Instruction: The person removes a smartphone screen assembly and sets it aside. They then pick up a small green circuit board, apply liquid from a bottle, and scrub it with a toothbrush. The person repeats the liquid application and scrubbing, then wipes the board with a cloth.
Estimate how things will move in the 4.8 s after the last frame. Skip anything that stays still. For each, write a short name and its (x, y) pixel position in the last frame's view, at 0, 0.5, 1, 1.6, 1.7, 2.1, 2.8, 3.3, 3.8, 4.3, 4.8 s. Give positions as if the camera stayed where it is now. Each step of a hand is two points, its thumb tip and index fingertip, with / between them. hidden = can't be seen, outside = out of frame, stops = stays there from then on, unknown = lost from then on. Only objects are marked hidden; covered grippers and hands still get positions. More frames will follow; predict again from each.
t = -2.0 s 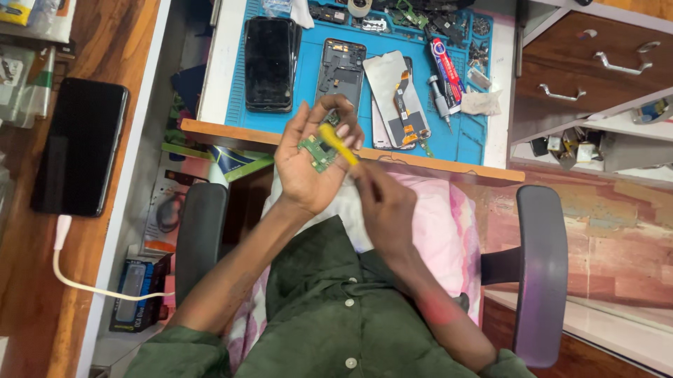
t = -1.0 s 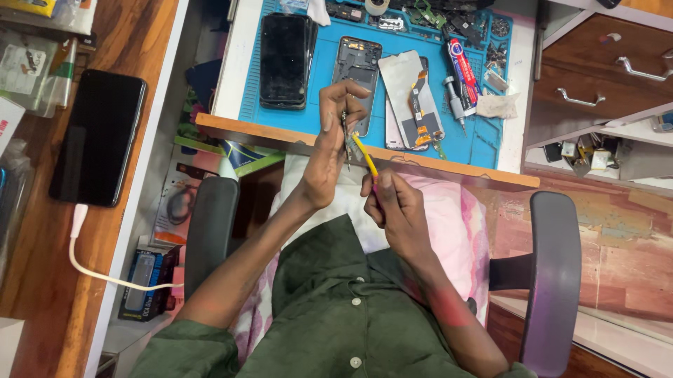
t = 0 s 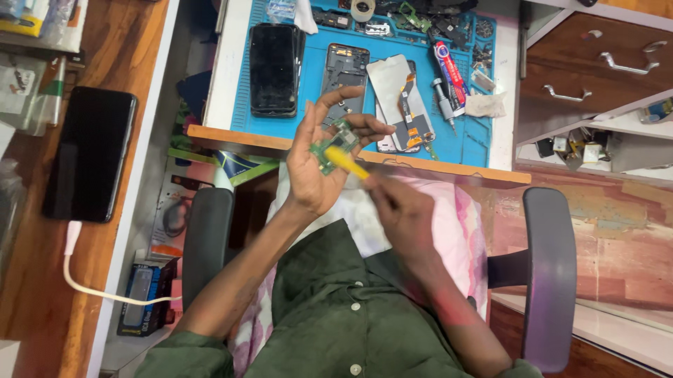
small green circuit board: (334, 145) (325, 142) (337, 149) (326, 146) (328, 147) (344, 157) (326, 155) (352, 171) (349, 170) (310, 138) (309, 142)
yellow and pink toothbrush: (367, 176) (363, 179) (361, 174) (366, 184) (361, 186) (358, 181) (370, 183) (375, 179) (369, 174) (375, 174) (340, 182)
left hand: (302, 104)/(355, 92) (303, 104)/(349, 97) (312, 111)/(352, 111) (297, 111)/(348, 114) (299, 109)/(351, 114) (297, 111)/(357, 125) (297, 119)/(350, 116) (325, 130)/(373, 129) (318, 121)/(365, 120) (274, 98)/(318, 86) (280, 101)/(322, 100)
right hand: (366, 184)/(368, 173) (360, 184)/(365, 174) (362, 185)/(365, 174) (359, 189)/(364, 179) (359, 190)/(363, 180) (360, 190)/(364, 181) (367, 183)/(373, 174) (373, 182)/(378, 171) (371, 181)/(375, 174) (371, 176)/(370, 175) (352, 180)/(354, 172)

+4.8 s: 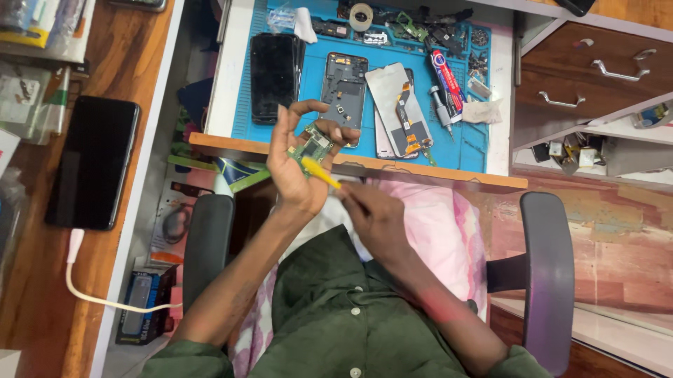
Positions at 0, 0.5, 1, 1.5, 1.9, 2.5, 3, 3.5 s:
small green circuit board: (310, 149) (311, 151) (317, 151) (318, 153) (320, 158) (322, 156) (317, 159) (318, 159)
yellow and pink toothbrush: (341, 188) (356, 176) (367, 161) (340, 197) (357, 171) (345, 193) stops
left hand: (280, 111)/(322, 108) (278, 112)/(317, 116) (284, 112)/(309, 136) (284, 112)/(340, 116) (290, 112)/(348, 115) (288, 111)/(345, 112) (285, 116)/(340, 119) (282, 116)/(336, 121)

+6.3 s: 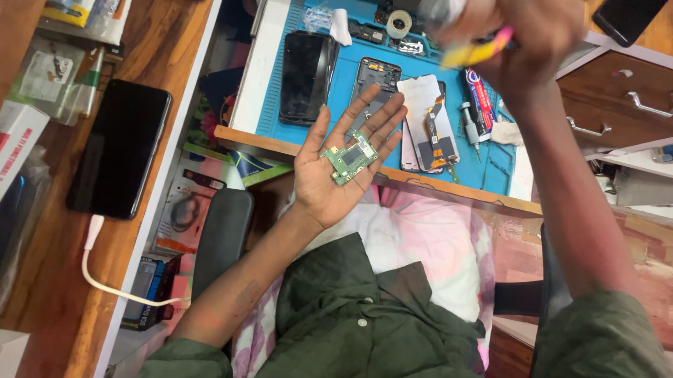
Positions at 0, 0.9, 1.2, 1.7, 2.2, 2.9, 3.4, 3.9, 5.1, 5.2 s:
small green circuit board: (350, 158) (358, 165) (358, 164) (359, 167) (363, 169) (358, 165) stops
yellow and pink toothbrush: hidden (513, 129) (516, 129) (512, 127) (502, 129) (468, 141) hidden hidden (384, 188) (370, 204)
clear plastic bottle: hidden (507, 56) (506, 57) (501, 57) (494, 59) (429, 117) hidden hidden hidden hidden
left hand: (321, 106)/(375, 87) (332, 112)/(382, 95) (332, 114)/(382, 97) (335, 114)/(386, 99) (338, 115)/(391, 100) (334, 114)/(382, 97) (335, 114)/(382, 98) (330, 114)/(377, 98) (334, 123)/(354, 149) (330, 123)/(364, 139)

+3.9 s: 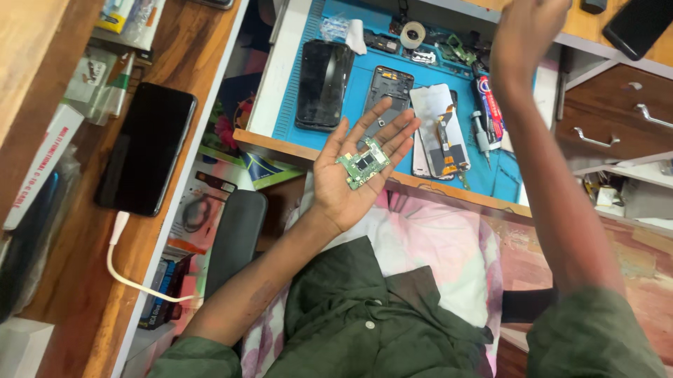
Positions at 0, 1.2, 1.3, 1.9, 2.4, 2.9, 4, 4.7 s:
small green circuit board: (364, 164) (364, 171) (364, 169) (356, 168) (355, 170) (363, 173) (366, 176) (344, 162)
yellow and pink toothbrush: hidden (392, 190) (377, 206) (409, 185) (392, 193) (393, 176) (393, 172) (373, 204)
left hand: (342, 116)/(387, 102) (344, 125)/(364, 150) (342, 125)/(374, 141) (325, 123)/(387, 120) (329, 125)/(385, 125) (334, 125)/(390, 133) (349, 129)/(397, 134) (314, 116)/(374, 122)
right hand: outside (399, 205)/(395, 194) (396, 204)/(395, 193) (408, 204)/(402, 192) (395, 203)/(399, 191) (396, 196)/(395, 190) (396, 195)/(394, 189) (380, 208)/(381, 197)

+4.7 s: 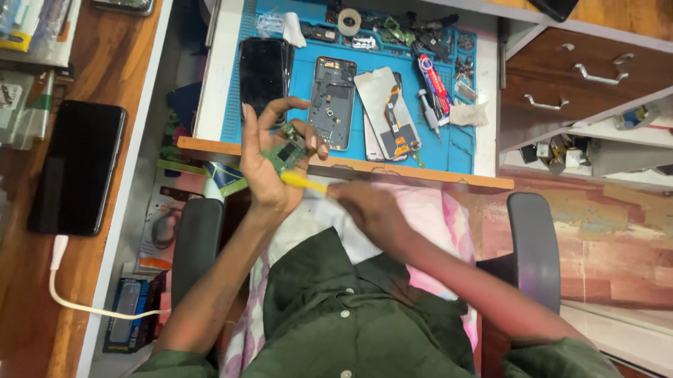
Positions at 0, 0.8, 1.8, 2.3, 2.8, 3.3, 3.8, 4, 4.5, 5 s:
small green circuit board: (285, 150) (297, 151) (286, 150) (300, 155) (289, 147) (304, 152) (313, 154) (310, 160) (315, 165) (315, 154)
yellow and pink toothbrush: (328, 190) (330, 180) (340, 178) (337, 181) (413, 120) (429, 127) stops
small off-white cloth: (469, 116) (469, 116) (469, 116) (469, 116) (469, 116) (470, 115) (399, 150) (322, 136) (326, 155) (320, 164)
left hand: (245, 108)/(308, 106) (247, 112)/(314, 99) (252, 111)/(295, 102) (276, 115)/(325, 105) (258, 106)/(300, 98) (283, 109)/(323, 107) (291, 110)/(335, 105) (294, 113)/(340, 107) (300, 119)/(344, 114) (290, 115)/(339, 110)
right hand: (336, 193)/(335, 182) (340, 196)/(333, 187) (346, 188)/(346, 178) (344, 183)/(344, 174) (413, 126)/(417, 126) (468, 123)/(467, 105) (407, 136)/(413, 122) (329, 160)/(323, 140) (342, 175)/(325, 159) (323, 188)/(307, 171)

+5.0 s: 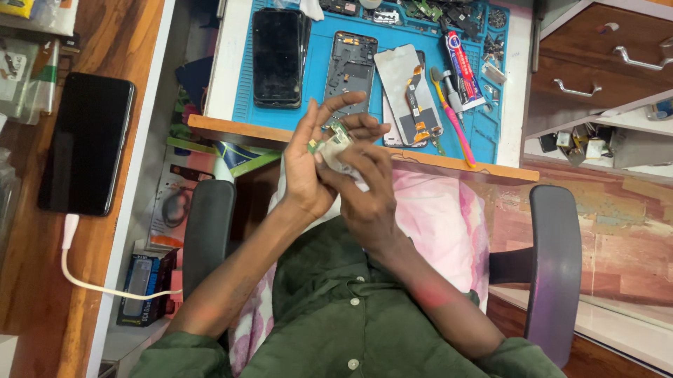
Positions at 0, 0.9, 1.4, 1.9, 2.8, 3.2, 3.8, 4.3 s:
small green circuit board: (330, 142) (327, 147) (332, 144) (331, 148) (348, 147) (339, 151) (327, 150) (331, 149)
small off-white cloth: (336, 153) (348, 160) (331, 151) (335, 154) (343, 157) (345, 146) (327, 147) (397, 131)
left hand: (306, 99)/(358, 95) (295, 98)/(347, 88) (308, 104)/(358, 98) (310, 107)/(354, 96) (332, 118)/(383, 120) (326, 109)/(378, 98) (313, 108)/(357, 92) (305, 100)/(353, 93)
right hand: (337, 178)/(321, 159) (326, 191)/(323, 147) (338, 169)/(325, 153) (352, 159)/(344, 151) (351, 161)/(345, 151) (359, 148)/(351, 139) (354, 154)/(340, 143) (409, 138)/(413, 127)

